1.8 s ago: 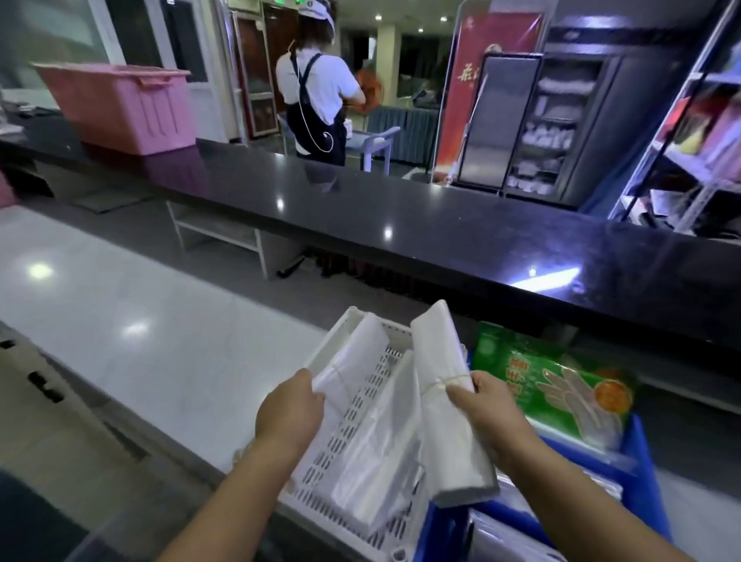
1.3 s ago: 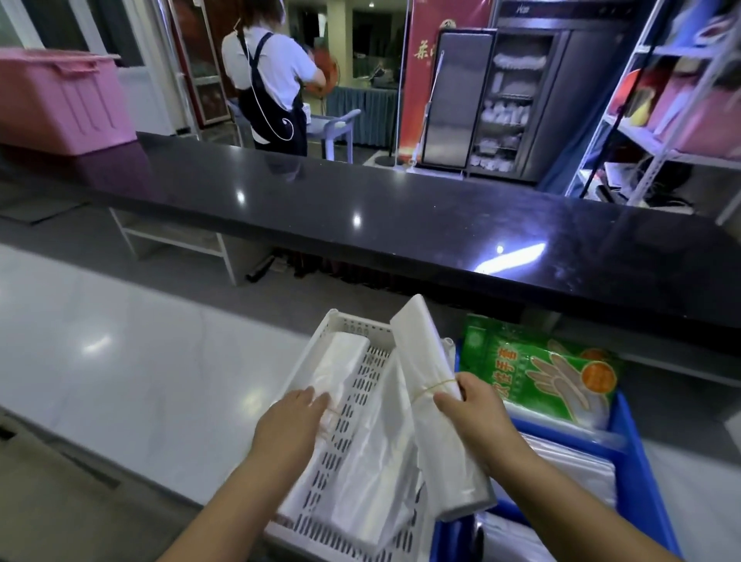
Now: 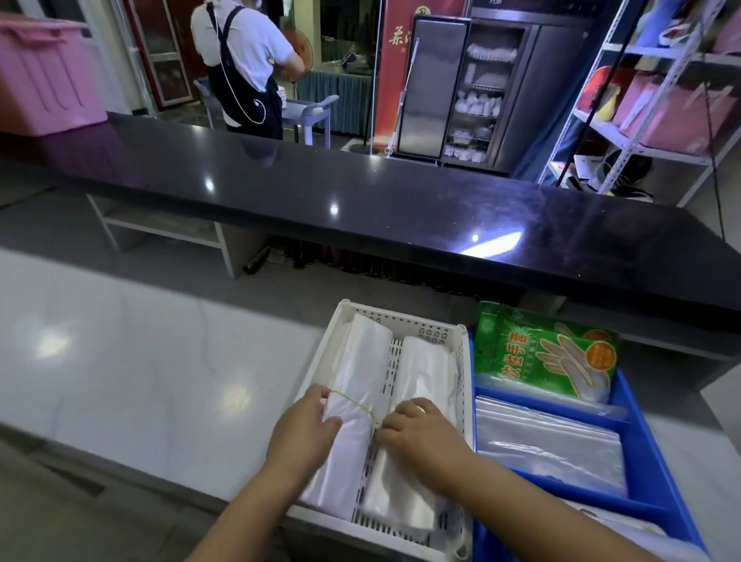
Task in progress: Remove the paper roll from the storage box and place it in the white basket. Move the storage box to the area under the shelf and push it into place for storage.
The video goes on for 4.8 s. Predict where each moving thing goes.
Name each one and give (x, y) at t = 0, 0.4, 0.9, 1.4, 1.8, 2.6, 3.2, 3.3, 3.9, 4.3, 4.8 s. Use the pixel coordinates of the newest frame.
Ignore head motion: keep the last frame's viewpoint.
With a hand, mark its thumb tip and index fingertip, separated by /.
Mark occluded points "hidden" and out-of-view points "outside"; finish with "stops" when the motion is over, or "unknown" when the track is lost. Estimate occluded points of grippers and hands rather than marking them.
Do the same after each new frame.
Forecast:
white roll of bags with rubber band: (351, 408) (383, 418) (378, 417) (378, 409) stops
loose bundle of white plastic bags: (412, 431) (428, 435) (422, 434) (424, 429) (426, 425) (416, 430) stops
left hand: (333, 417)/(336, 398) (373, 421)/(368, 396) (358, 446)/(366, 428) (367, 466)/(386, 412) (392, 438)/(393, 416) (345, 501)/(353, 484) outside outside outside outside outside
right hand: (398, 467)/(385, 458) (436, 455)/(424, 447) (424, 446)/(397, 424) (412, 406)/(393, 399) (401, 402)/(392, 397) (384, 438)/(368, 421) outside outside outside outside outside

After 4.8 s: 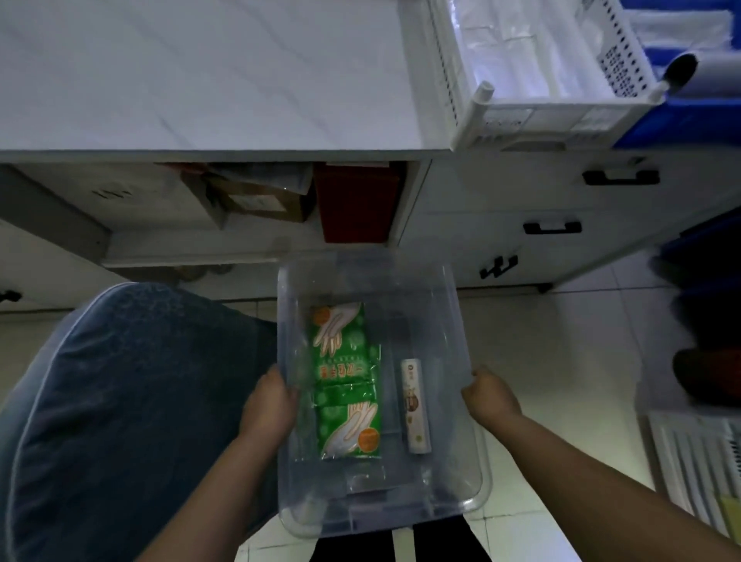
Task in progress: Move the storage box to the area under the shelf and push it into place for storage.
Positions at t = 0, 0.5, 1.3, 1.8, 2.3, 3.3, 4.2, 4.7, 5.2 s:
clear plastic storage box: (376, 394) (424, 419) (680, 458) outside outside outside outside (738, 7) outside
left hand: (294, 385)/(285, 374) (355, 367)/(347, 366) outside outside outside outside outside outside outside
right hand: (468, 387)/(465, 378) (532, 432)/(541, 433) outside outside outside outside outside outside outside

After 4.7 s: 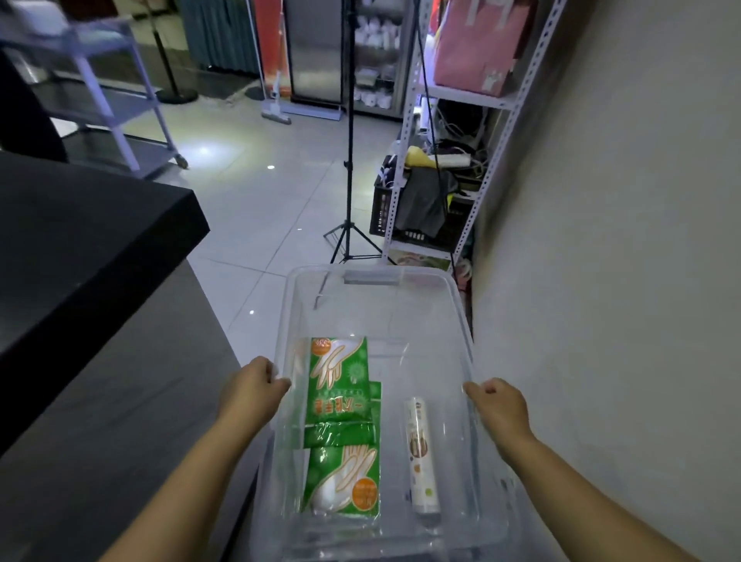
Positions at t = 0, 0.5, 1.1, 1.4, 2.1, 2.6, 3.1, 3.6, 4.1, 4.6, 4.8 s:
clear plastic storage box: (377, 415) (345, 280) (315, 199) (280, 183) (197, 136) (221, 107) (251, 80) (286, 71) (331, 94) (348, 146) (351, 159)
left hand: (283, 380)/(274, 381) (272, 269)/(266, 271) (256, 208)/(251, 207) (224, 195)/(219, 197) (146, 139)/(141, 140) (180, 107)/(177, 105) (221, 77)/(217, 76) (265, 70)/(264, 69) (312, 93)/(310, 93) (331, 145)/(329, 144) (335, 158)/(332, 159)
right hand: (466, 384)/(478, 400) (408, 261)/(416, 268) (352, 183)/(360, 185) (312, 165)/(321, 165) (238, 129)/(246, 129) (256, 106)/(262, 106) (283, 85)/(286, 85) (314, 82)/(314, 81) (352, 105)/(352, 103) (367, 154)/(367, 154) (371, 165)/(373, 167)

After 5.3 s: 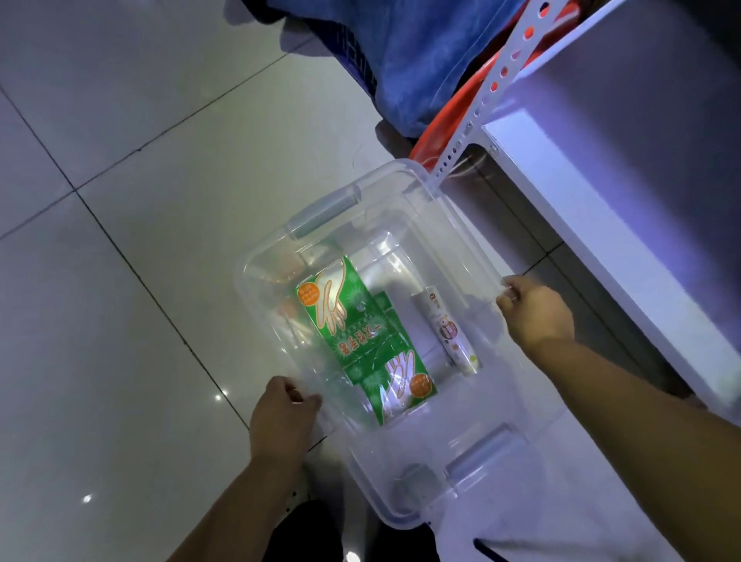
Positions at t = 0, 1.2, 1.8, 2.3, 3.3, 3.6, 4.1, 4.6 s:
clear plastic storage box: (388, 342) (418, 373) (418, 373) (418, 373) (418, 373) (445, 352) (445, 340) (445, 340)
clear plastic box lid: hidden outside outside (466, 345) (404, 312) (433, 309) (432, 306) (438, 322)
left hand: (316, 393)/(299, 390) (474, 496)/(480, 480) outside (423, 453)/(449, 433) (320, 431)/(338, 421) (378, 438)/(387, 422) (371, 399)/(388, 373) (352, 346)/(367, 305)
right hand: (505, 292)/(505, 279) outside outside outside (483, 458)/(485, 475) (547, 429)/(551, 437) (546, 428)/(541, 435) (555, 438)/(559, 440)

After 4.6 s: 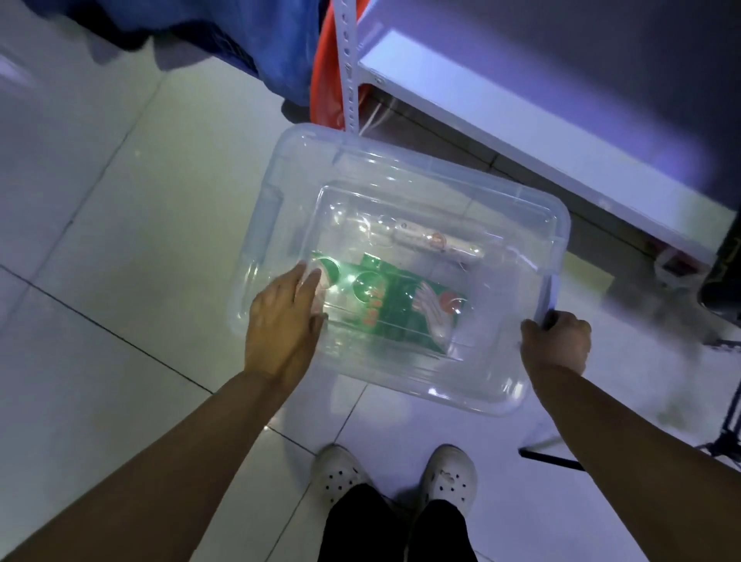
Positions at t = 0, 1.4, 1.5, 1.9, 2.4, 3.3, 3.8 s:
clear plastic storage box: (396, 278) (513, 303) (575, 297) (725, 187) outside outside outside
clear plastic box lid: (398, 267) (506, 278) (560, 269) (708, 173) outside outside outside
left hand: (315, 317)/(313, 274) (277, 221)/(248, 187) (270, 172)/(233, 121) outside outside outside/(483, 17) outside
right hand: (533, 327)/(540, 327) (705, 391)/(734, 405) outside outside outside outside/(711, 188) (731, 112)/(683, 120)

